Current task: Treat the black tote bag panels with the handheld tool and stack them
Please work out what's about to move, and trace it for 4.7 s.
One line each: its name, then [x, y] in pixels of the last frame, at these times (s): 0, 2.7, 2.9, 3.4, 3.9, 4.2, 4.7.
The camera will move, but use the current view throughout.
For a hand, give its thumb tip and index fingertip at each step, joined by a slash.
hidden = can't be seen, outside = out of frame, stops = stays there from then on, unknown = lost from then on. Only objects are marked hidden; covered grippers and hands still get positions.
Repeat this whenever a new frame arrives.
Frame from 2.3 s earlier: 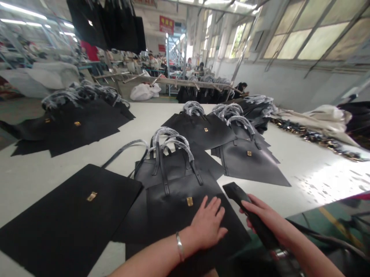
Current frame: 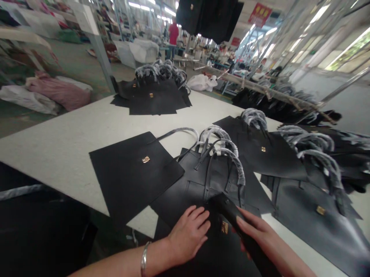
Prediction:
black handheld tool with hose: [240, 227] outside outside outside outside outside [246, 248]
black tote panel with gold clasp: [219, 245] [208, 238] [197, 243] [207, 247] [211, 249] [209, 255] [210, 246]
left hand: [210, 239]/[213, 224] [277, 176]/[265, 180] [261, 223]/[254, 223] [231, 248]/[236, 234] [233, 251]/[237, 236] [236, 261]/[238, 240] [205, 205]/[202, 188]
right hand: [234, 217]/[230, 208] outside outside outside/[274, 269] [304, 268]/[289, 249] [276, 269]/[266, 251] [238, 224]/[230, 213]

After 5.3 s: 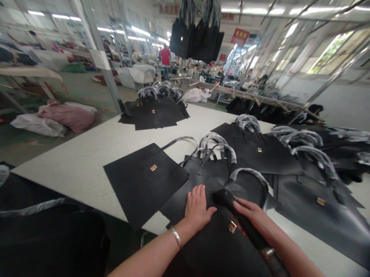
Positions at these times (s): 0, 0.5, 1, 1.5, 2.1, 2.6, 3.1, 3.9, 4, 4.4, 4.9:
black handheld tool with hose: [244, 221] [255, 231] [267, 241] [251, 205] [255, 191] [259, 195] [271, 205] [289, 255] [292, 253] outside [285, 253]
black tote panel with gold clasp: [223, 243] [220, 233] [151, 182] [145, 178] stops
black tote panel with gold clasp: hidden hidden [208, 206] [208, 206] [208, 206] [208, 206] [208, 206] [219, 235] [218, 232] [219, 231] [220, 229]
left hand: [214, 207]/[205, 186] [206, 192]/[204, 183] [145, 153]/[139, 145] [220, 219]/[224, 201] [220, 218]/[224, 200] [220, 218]/[224, 200] [220, 217]/[224, 201] [240, 205]/[241, 205] [242, 204]/[241, 207] [242, 203]/[243, 207] [235, 188]/[237, 193]

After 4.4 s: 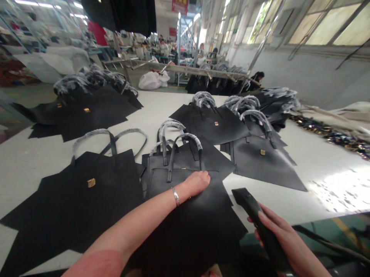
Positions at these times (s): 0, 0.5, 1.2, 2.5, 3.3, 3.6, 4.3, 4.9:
black handheld tool with hose: [260, 225] [238, 211] [192, 189] [198, 194] [180, 197] [181, 196] [178, 198] [180, 204]
black tote panel with gold clasp: [188, 215] [188, 214] [184, 207] [189, 214] [186, 204] [186, 204] [190, 204] [190, 209]
left hand: [205, 180]/[207, 183] [197, 169]/[199, 173] [184, 204]/[184, 188] [174, 197]/[179, 190] [162, 181]/[162, 181] [160, 170]/[161, 174] [163, 187]/[165, 186] [164, 191]/[166, 188]
right hand: [257, 212]/[253, 202] [232, 200]/[229, 191] [182, 180]/[182, 174] [193, 194]/[201, 184] [173, 193]/[177, 184] [174, 194]/[179, 185] [170, 193]/[175, 182] [172, 196]/[177, 185]

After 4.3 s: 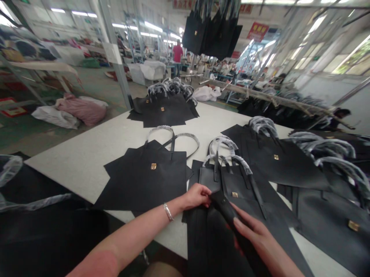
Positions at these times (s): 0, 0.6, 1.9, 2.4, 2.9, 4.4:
black handheld tool with hose: [236, 224] [239, 232] [260, 223] [300, 266] outside outside
black tote panel with gold clasp: [246, 239] [248, 245] [250, 246] [256, 256] [254, 254] [244, 248]
left hand: [214, 201]/[214, 201] [217, 207]/[217, 204] [213, 207]/[216, 206] [211, 203]/[213, 196] [214, 204]/[215, 194] outside
right hand: [234, 215]/[229, 204] [238, 220]/[232, 208] [252, 205]/[246, 200] [293, 240]/[283, 227] outside outside

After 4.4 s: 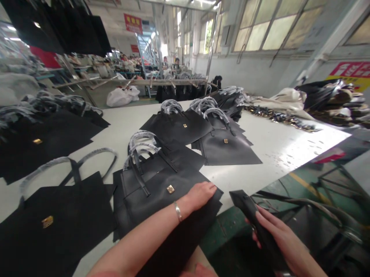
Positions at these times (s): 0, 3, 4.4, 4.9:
black handheld tool with hose: [258, 226] hidden [189, 202] [188, 205]
black tote panel with gold clasp: [176, 208] [195, 214] stops
left hand: [212, 192]/[214, 193] [171, 195]/[176, 186] [199, 227]/[197, 212] [198, 226]/[197, 214]

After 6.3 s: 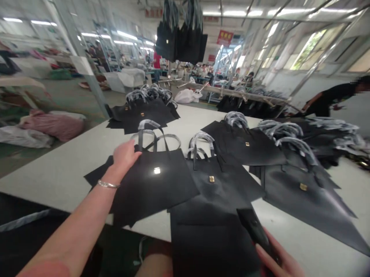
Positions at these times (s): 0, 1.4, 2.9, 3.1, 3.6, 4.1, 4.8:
black handheld tool with hose: hidden outside outside outside outside outside [265, 217]
black tote panel with gold clasp: [156, 186] [142, 177] stops
black tote panel with gold clasp: [213, 194] [213, 194] [213, 194] [213, 194] [213, 194] [213, 212] [227, 230]
left hand: [148, 150]/[143, 145] [220, 228]/[221, 215] [266, 243]/[261, 243] [256, 231]/[259, 233] [253, 233]/[256, 228] [241, 236]/[247, 222] outside/[272, 261]

